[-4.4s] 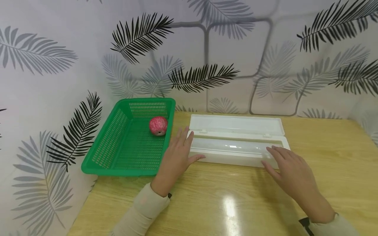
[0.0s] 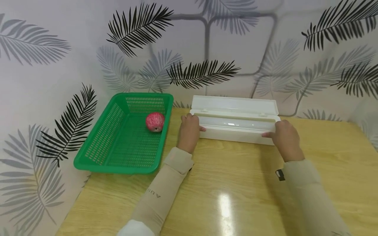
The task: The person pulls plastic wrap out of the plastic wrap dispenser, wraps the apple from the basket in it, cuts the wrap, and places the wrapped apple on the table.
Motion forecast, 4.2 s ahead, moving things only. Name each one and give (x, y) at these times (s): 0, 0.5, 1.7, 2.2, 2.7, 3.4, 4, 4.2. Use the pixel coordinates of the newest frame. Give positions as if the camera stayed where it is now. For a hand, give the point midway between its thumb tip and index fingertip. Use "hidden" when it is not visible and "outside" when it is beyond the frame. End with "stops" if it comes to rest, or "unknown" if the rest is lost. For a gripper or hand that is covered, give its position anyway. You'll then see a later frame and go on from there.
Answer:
left hand: (197, 125) (198, 120) (211, 120) (212, 118) (210, 114) (209, 112) (203, 110) (204, 109)
right hand: (264, 133) (263, 130) (251, 122) (251, 117) (251, 118) (254, 116) (259, 115) (261, 114)

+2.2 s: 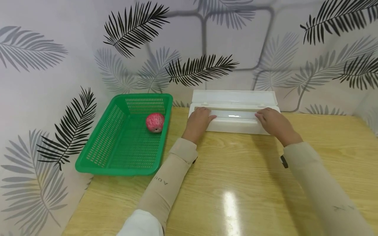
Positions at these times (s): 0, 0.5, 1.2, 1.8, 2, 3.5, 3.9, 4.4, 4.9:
clear plastic wrap sheet: hidden (234, 115) (234, 114) (235, 112) (235, 111) (239, 108) (240, 107) (241, 105) (243, 103)
left hand: (212, 116) (210, 113) (209, 111) (204, 108) (204, 107) (199, 99) (198, 98) (197, 95) (197, 90)
right hand: (252, 115) (252, 115) (255, 113) (260, 112) (262, 111) (274, 102) (278, 99) (283, 97) (290, 91)

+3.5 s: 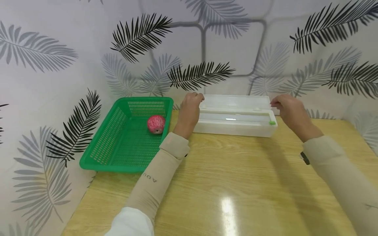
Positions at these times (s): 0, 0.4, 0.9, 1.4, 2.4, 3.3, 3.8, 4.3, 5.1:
clear plastic wrap sheet: (236, 110) (237, 109) (237, 107) (239, 105) (241, 98) (244, 96) (246, 101) (245, 114) (249, 134)
left hand: (198, 102) (198, 100) (197, 97) (196, 92) (190, 84) (186, 78) (180, 84) (175, 101) (181, 136)
right hand: (267, 105) (271, 102) (275, 99) (281, 94) (296, 81) (313, 75) (328, 81) (331, 109) (330, 150)

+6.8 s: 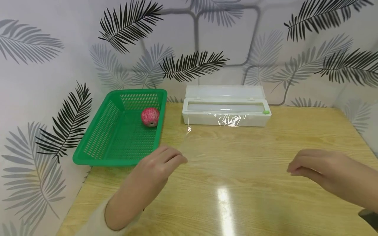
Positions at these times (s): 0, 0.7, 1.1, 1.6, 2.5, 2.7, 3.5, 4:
clear plastic wrap sheet: (232, 142) (229, 143) (229, 146) (228, 150) (226, 154) (226, 155) (225, 161) (225, 162)
left hand: (178, 157) (182, 164) (184, 167) (185, 170) (187, 182) (188, 184) (189, 193) (190, 197)
right hand: (286, 170) (272, 177) (268, 181) (264, 185) (260, 197) (259, 200) (257, 208) (254, 205)

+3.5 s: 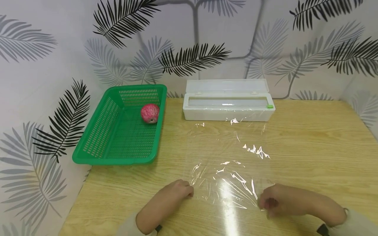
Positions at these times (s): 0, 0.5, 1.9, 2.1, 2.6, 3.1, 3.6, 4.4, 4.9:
left hand: (190, 191) (192, 195) (96, 135) stops
right hand: (260, 206) (257, 203) (187, 138) (174, 133) (153, 119) (149, 121) (149, 117) (152, 111) (152, 112)

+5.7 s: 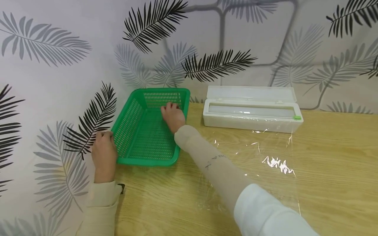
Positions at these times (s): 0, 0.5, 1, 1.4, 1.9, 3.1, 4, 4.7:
red apple: (173, 111) (161, 112) (166, 109) (187, 112) (232, 134) (250, 161) stops
left hand: (120, 133) (120, 133) (119, 133) (120, 133) (121, 134) (121, 134) (120, 131) (207, 177)
right hand: (171, 112) (163, 111) (169, 108) (188, 112) (228, 132) (246, 154) (265, 157) (269, 197)

